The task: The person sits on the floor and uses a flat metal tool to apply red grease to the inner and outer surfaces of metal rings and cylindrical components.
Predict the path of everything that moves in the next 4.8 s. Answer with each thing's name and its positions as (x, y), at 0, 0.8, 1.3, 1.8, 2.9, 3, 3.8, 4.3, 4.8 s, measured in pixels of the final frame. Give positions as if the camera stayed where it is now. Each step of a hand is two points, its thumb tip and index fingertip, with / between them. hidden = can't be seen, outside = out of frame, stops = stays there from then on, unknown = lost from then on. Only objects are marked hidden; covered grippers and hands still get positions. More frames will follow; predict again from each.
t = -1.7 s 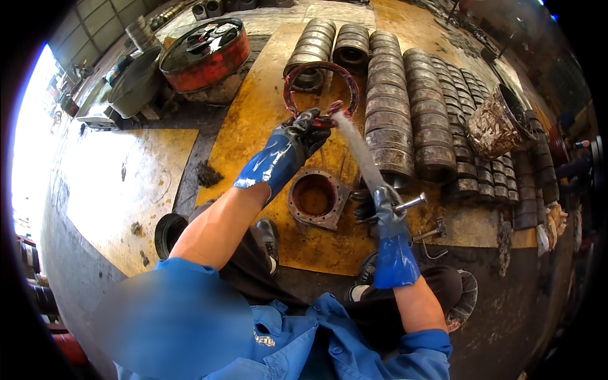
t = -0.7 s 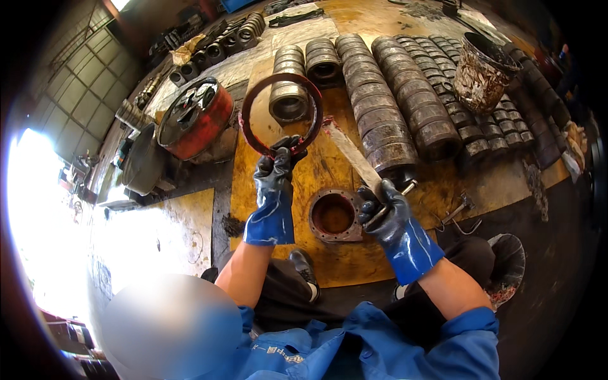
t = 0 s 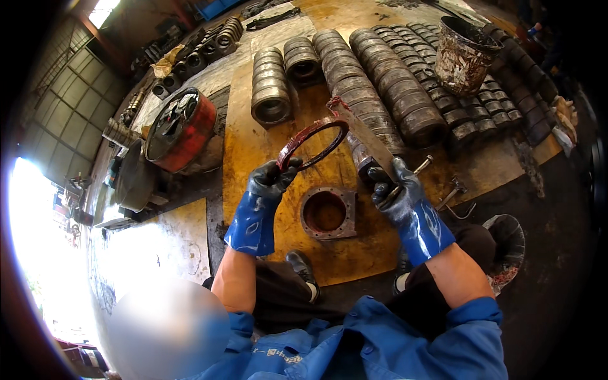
greasy metal ring: (313, 143) (287, 131) (284, 138) (291, 141) (270, 124) (270, 126) (308, 144) (349, 142) (333, 154)
flat metal scraper with bolt handle: (371, 144) (513, 257) (473, 275) (481, 295) (480, 115) (428, 119) (357, 149) (358, 157) (348, 159)
left hand: (293, 170)/(295, 161) (270, 156)/(276, 152) (271, 161)/(275, 156) (273, 163)/(279, 159) (267, 152)/(273, 146) (261, 154)/(267, 147) (298, 174)/(300, 166) (285, 182)/(282, 169) (321, 143)/(305, 147)
right hand: (400, 158)/(384, 158) (506, 271)/(506, 267) (463, 292)/(469, 285) (471, 311)/(469, 303) (497, 150)/(480, 146) (450, 134)/(434, 134) (386, 159)/(369, 165) (370, 163)/(359, 163) (358, 167)/(351, 167)

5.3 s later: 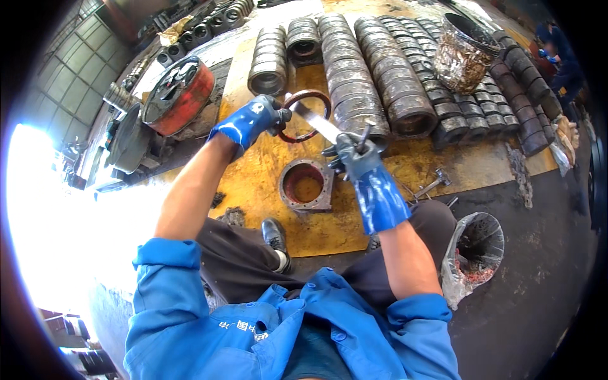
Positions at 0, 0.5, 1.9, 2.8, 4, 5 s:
greasy metal ring: (304, 116) (253, 77) (255, 88) (263, 86) (286, 112) (278, 113)
flat metal scraper with bolt handle: (326, 128) (303, 124) (324, 111) (313, 126) (314, 130) (326, 121)
left hand: (291, 114)/(286, 119) (241, 104)/(252, 98) (242, 112)/(251, 110) (254, 117)/(255, 108) (266, 133)/(271, 129) (254, 129)/(261, 126)
right hand: (340, 137)/(335, 137) (339, 136)/(323, 147) (357, 134)/(351, 134) (340, 139)/(329, 144) (334, 145)/(333, 137) (360, 134)/(352, 137)

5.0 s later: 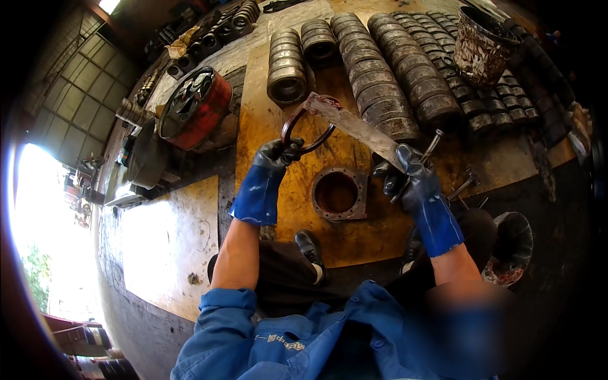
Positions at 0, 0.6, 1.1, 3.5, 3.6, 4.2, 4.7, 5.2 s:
greasy metal ring: (311, 125) (316, 126) (278, 99) (283, 109) (278, 104) (290, 104) (289, 109) (295, 119)
flat metal scraper with bolt handle: (366, 133) (368, 125) (365, 139) (365, 130) (357, 141) (348, 156) (363, 149) (384, 128)
left hand: (286, 145)/(294, 141) (299, 147)/(305, 143) (273, 128)/(284, 122) (274, 134)/(287, 132) (274, 132)/(286, 129) (282, 139)/(290, 134) (281, 139)/(289, 135) (279, 142)/(292, 142)
right hand: (402, 146)/(393, 148) (400, 142)/(388, 143) (391, 154)/(382, 153) (399, 153)/(389, 145) (389, 161)/(381, 157) (378, 169)/(375, 168) (388, 161)/(384, 160) (405, 152)/(403, 146)

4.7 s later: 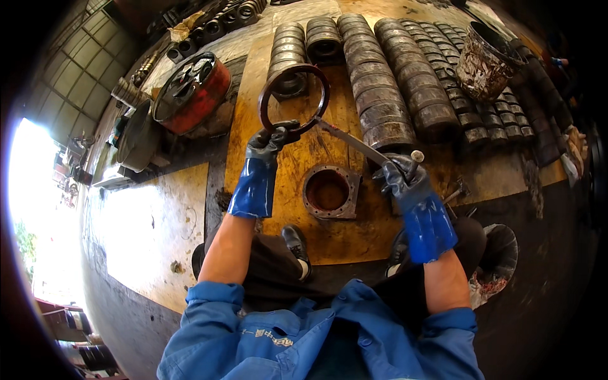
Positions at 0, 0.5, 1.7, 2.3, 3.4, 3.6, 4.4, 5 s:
greasy metal ring: (295, 101) (299, 112) (329, 152) (321, 145) (300, 161) (302, 164) (306, 166) (306, 136)
flat metal scraper with bolt handle: (365, 148) (387, 131) (361, 157) (348, 154) (337, 168) (336, 168) (349, 161) (366, 160)
left hand: (284, 130)/(292, 127) (281, 133)/(293, 135) (315, 189)/(318, 164) (332, 170)/(322, 161) (291, 159)/(290, 162) (292, 162)/(290, 166) (293, 161)/(295, 165) (292, 142)/(297, 143)
right hand: (389, 163)/(384, 162) (406, 156)/(403, 150) (382, 169)/(378, 167) (377, 171)/(375, 168) (382, 188)/(361, 175) (382, 190)/(361, 175) (388, 188)/(372, 168) (382, 173)/(379, 170)

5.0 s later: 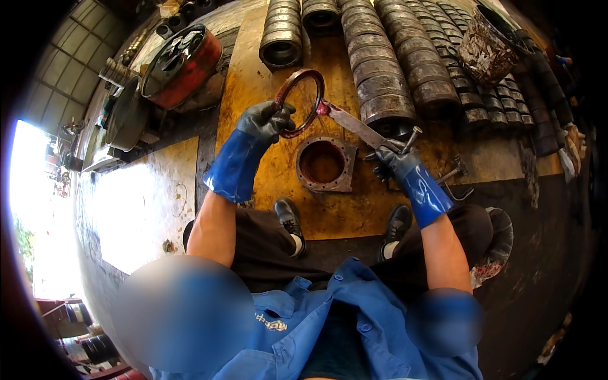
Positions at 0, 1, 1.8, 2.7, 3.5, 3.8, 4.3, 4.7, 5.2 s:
greasy metal ring: (299, 104) (294, 86) (304, 86) (315, 84) (302, 82) (295, 82) (303, 92) (302, 96) (310, 97)
flat metal scraper with bolt handle: (363, 131) (365, 134) (348, 145) (358, 120) (444, 75) (556, 181) (467, 252) (454, 256) (462, 275)
left hand: (284, 110)/(290, 112) (265, 110)/(274, 104) (267, 110)/(284, 106) (283, 105)/(299, 106) (301, 106)/(304, 100) (292, 110)/(292, 95) (291, 118)/(290, 99) (294, 120)/(294, 101) (300, 124)/(300, 106)
right hand: (380, 145)/(376, 142) (399, 143)/(389, 148) (388, 143)/(384, 158) (401, 132)/(386, 139) (484, 126)/(466, 125) (555, 216)/(547, 204) (456, 259)/(460, 256) (439, 274)/(451, 262) (447, 292)/(454, 286)

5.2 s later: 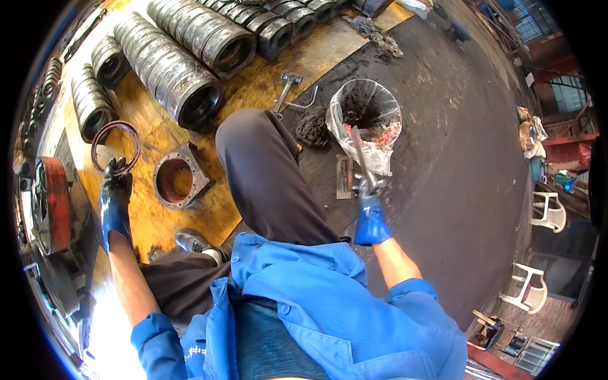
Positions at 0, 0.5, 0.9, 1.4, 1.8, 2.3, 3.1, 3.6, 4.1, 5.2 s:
greasy metal ring: (116, 147) (113, 135) (104, 130) (129, 148) (126, 156) (131, 163) (104, 146) (126, 160) (124, 169) (125, 167)
flat metal scraper with bolt handle: (361, 159) (382, 184) (334, 14) (138, 112) (127, 124) (145, 134) (158, 147) (149, 132) (138, 165) (159, 143)
left hand: (124, 174)/(116, 161) (113, 165)/(115, 154) (102, 160)/(110, 148) (128, 174)/(131, 165) (121, 172)/(126, 170) (125, 176)/(130, 176) (107, 171)/(108, 162) (122, 176)/(128, 173) (119, 184)/(124, 181) (119, 184)/(120, 175)
right hand: (361, 183)/(364, 172) (388, 197)/(382, 197) (361, 43)/(346, 45) (162, 104)/(157, 113) (151, 126)/(144, 109) (183, 132)/(154, 123) (179, 140)/(174, 151) (171, 132)/(164, 131) (170, 153)/(156, 153) (177, 133)/(177, 142)

